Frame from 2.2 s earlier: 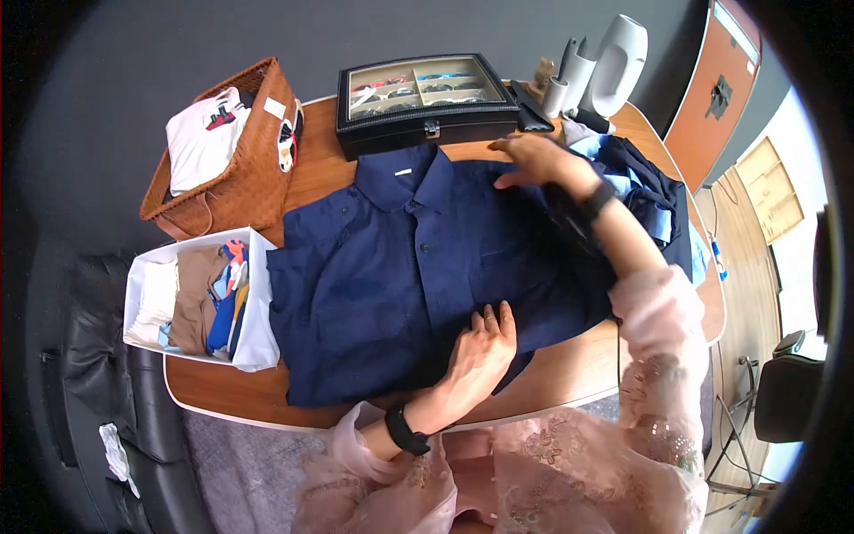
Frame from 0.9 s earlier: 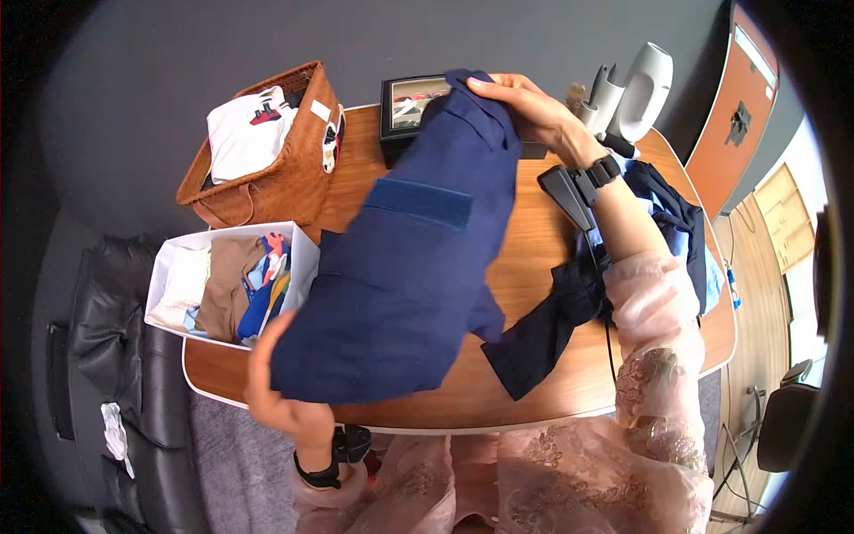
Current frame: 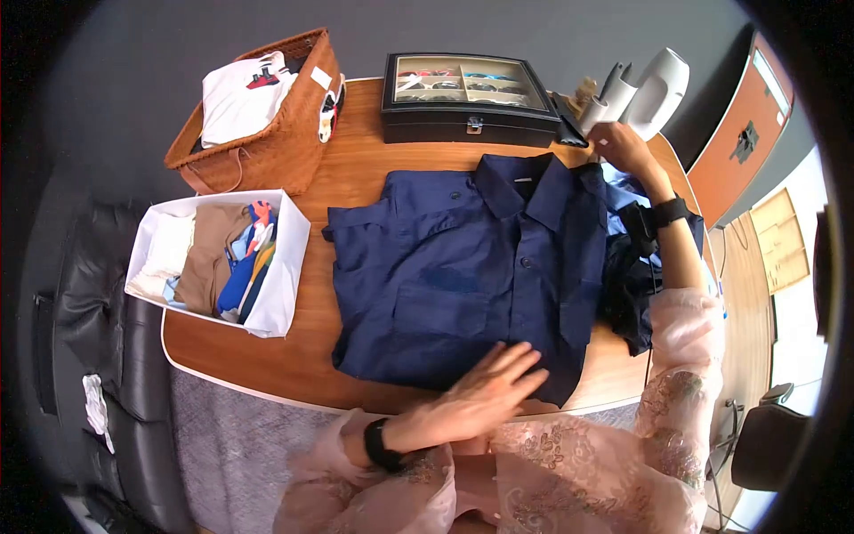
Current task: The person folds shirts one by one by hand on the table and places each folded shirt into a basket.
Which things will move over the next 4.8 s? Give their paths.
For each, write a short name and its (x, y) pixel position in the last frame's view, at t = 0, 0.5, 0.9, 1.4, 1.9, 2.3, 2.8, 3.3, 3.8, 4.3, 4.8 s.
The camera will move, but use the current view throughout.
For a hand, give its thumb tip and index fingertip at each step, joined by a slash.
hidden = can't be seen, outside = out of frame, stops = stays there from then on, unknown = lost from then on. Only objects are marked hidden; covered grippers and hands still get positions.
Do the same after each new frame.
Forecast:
navy blue short-sleeved uniform shirt: (480, 274) (466, 277) (467, 276) (495, 252) (512, 267) (487, 272) (478, 274) (479, 286) (473, 291) (469, 276) (475, 280)
left hand: (516, 409)/(541, 368) (437, 373)/(448, 337) (435, 361)/(438, 331) (419, 332)/(442, 296) (447, 370)/(436, 309) (395, 365)/(415, 299) (430, 242)/(429, 223) (400, 263)/(409, 254) (432, 278)/(414, 241) (400, 255)/(404, 257) (417, 260)/(421, 243)
right hand: (595, 147)/(588, 140) (440, 203)/(454, 161) (445, 204)/(473, 174) (538, 93)/(550, 116) (479, 94)/(494, 109) (447, 105)/(477, 126) (445, 127)/(459, 109) (580, 274)/(582, 269) (525, 269)/(522, 259) (548, 248)/(534, 252) (528, 270)/(516, 252)

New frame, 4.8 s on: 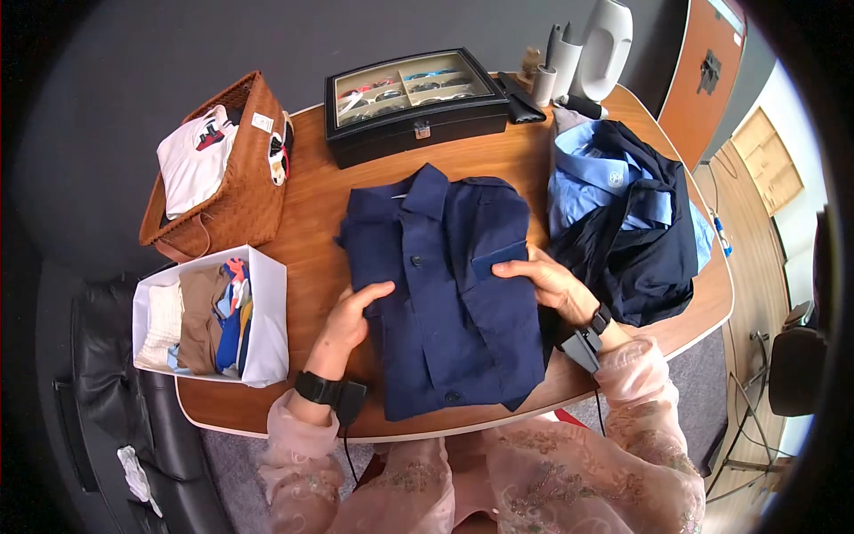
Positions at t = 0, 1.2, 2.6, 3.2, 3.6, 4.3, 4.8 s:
navy blue short-sleeved uniform shirt: (447, 291) (390, 190) (434, 279) (161, 57) (201, 133) (196, 144) (196, 144)
left hand: (386, 285)/(389, 265) (309, 218)/(307, 184) (378, 312)/(377, 293) (131, 85)/(133, 82) (177, 151)/(138, 174) (367, 144)/(350, 128) (460, 256)/(455, 225)
right hand: (497, 270)/(483, 253) (501, 168)/(487, 127) (531, 298)/(530, 302) (557, 340)/(548, 328) (564, 351)/(552, 341) (670, 217)/(689, 189) (651, 225)/(678, 200)

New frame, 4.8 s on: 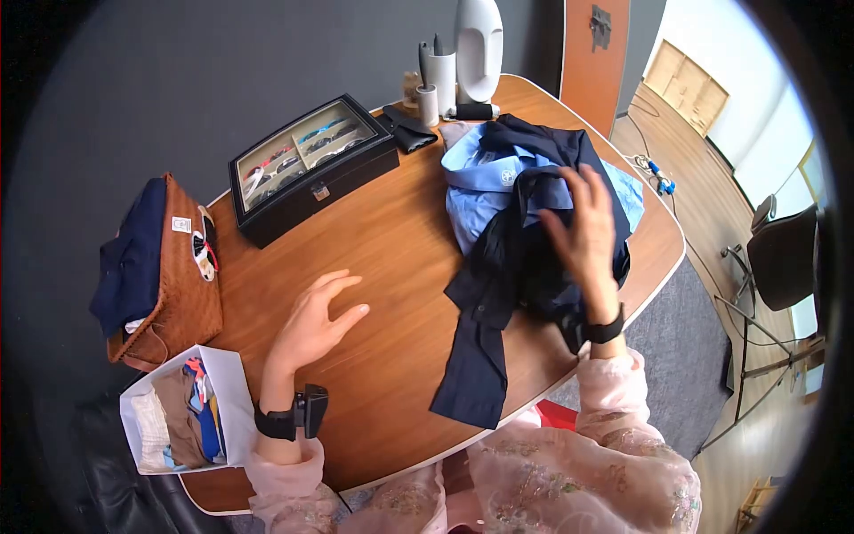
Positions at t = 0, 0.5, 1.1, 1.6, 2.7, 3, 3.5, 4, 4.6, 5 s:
dark navy long-sleeved shirt: (540, 254) (583, 230) (287, 300) (268, 335) (216, 341) (185, 366) (216, 304) (317, 284) (348, 304) (349, 295)
left hand: (367, 309)/(358, 281) (385, 321)/(378, 291) (204, 317)/(233, 296) (193, 318)/(217, 293) (121, 325)/(122, 267) (60, 340)/(69, 298) (72, 363)/(80, 329) (146, 288)/(143, 300) (273, 374)/(267, 399) (285, 382)/(283, 401)
right hand: (553, 211)/(571, 177) (642, 204)/(644, 195) (391, 318)/(366, 256) (347, 359)/(302, 285) (284, 241)/(277, 212) (272, 339)/(251, 290) (422, 95)/(376, 72) (406, 127)/(414, 105) (424, 241)/(458, 237) (424, 323)/(416, 273)

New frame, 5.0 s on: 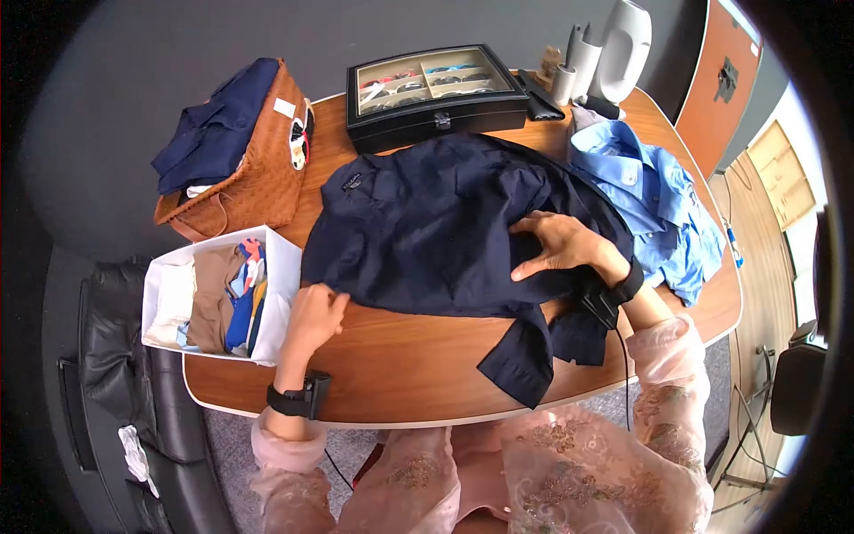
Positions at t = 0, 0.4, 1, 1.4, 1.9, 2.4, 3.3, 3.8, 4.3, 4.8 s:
dark navy long-sleeved shirt: (454, 227) (459, 210) (465, 220) (456, 214) (458, 216) (401, 254) (409, 144) (432, 152) (433, 138) (460, 230)
left hand: (347, 293)/(335, 312) (219, 168)/(231, 162) (375, 269)/(359, 284) (346, 228)/(346, 224) (350, 204)/(340, 216) (254, 211)/(264, 202) (121, 202)/(127, 182) (77, 226)/(81, 200) (153, 79)/(162, 76) (285, 314)/(279, 319)
right hand: (519, 280)/(520, 231) (529, 257)/(531, 206) (533, 220)/(544, 181) (522, 221)/(535, 175) (523, 232)/(534, 197) (480, 216)/(499, 233) (657, 56)/(641, 50) unknown

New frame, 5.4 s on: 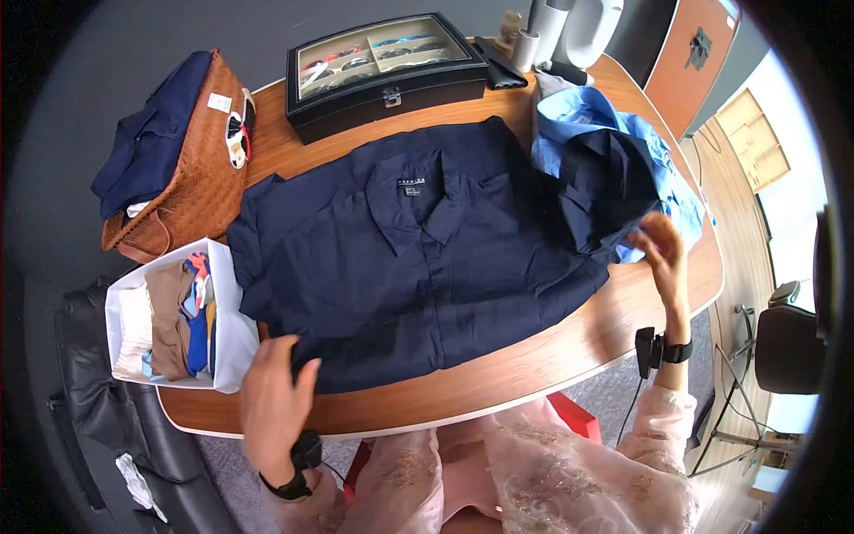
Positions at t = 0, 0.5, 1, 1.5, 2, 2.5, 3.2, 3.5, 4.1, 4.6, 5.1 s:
dark navy long-sleeved shirt: (427, 260) (427, 259) (424, 262) (423, 260) (402, 274) (412, 267) (410, 268) (411, 271) (405, 270) (404, 272) (407, 265)
left hand: (316, 365)/(297, 344) (460, 348)/(454, 295) (460, 348)/(454, 295) (459, 348)/(452, 294) (339, 287)/(347, 260) (379, 280)/(362, 238) (267, 301)/(269, 272) (245, 323)/(238, 286) (260, 322)/(268, 305) (260, 295)/(256, 286) (326, 292)/(330, 287)
right hand: (638, 239)/(639, 223) (681, 234)/(694, 228) (719, 280)/(720, 249) (778, 204)/(766, 177) (511, 276)/(476, 265) (534, 311)/(531, 289) (592, 262)/(593, 257) (596, 260)/(597, 254) (592, 272)/(592, 251) (501, 322)/(483, 283) (355, 324)/(335, 264)

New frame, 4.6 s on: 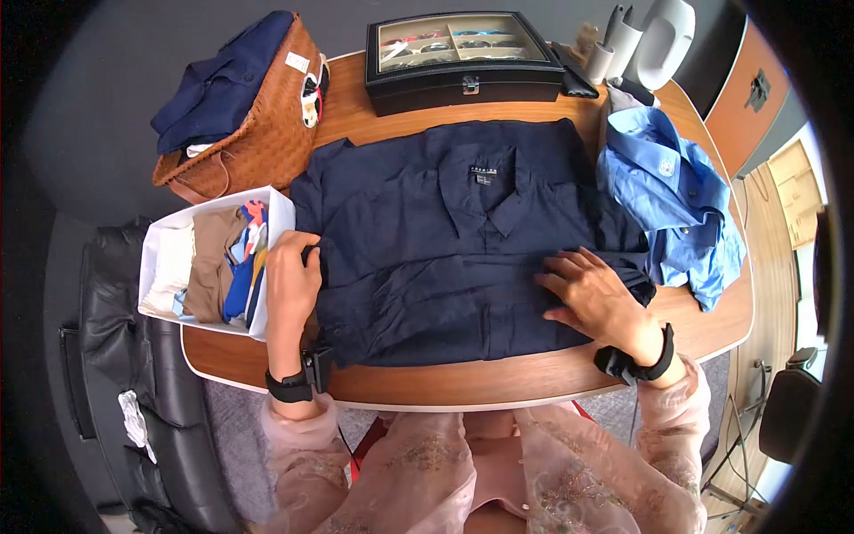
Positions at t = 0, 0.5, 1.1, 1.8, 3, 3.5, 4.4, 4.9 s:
dark navy long-sleeved shirt: (467, 251) (472, 244) (473, 243) (481, 239) (486, 236) (481, 238) (485, 242) (424, 244)
left hand: (316, 251)/(314, 241) (387, 257)/(392, 253) (341, 201)/(326, 201) (358, 174)/(356, 137) (139, 109)/(144, 80) (33, 187)/(30, 174) unknown
right hand: (549, 317)/(539, 276) (412, 292)/(402, 231) (422, 281)/(431, 275) (421, 277)/(441, 271) (423, 279)/(439, 272) (424, 278)/(438, 270) (431, 239)/(432, 217) (522, 165)/(473, 170)

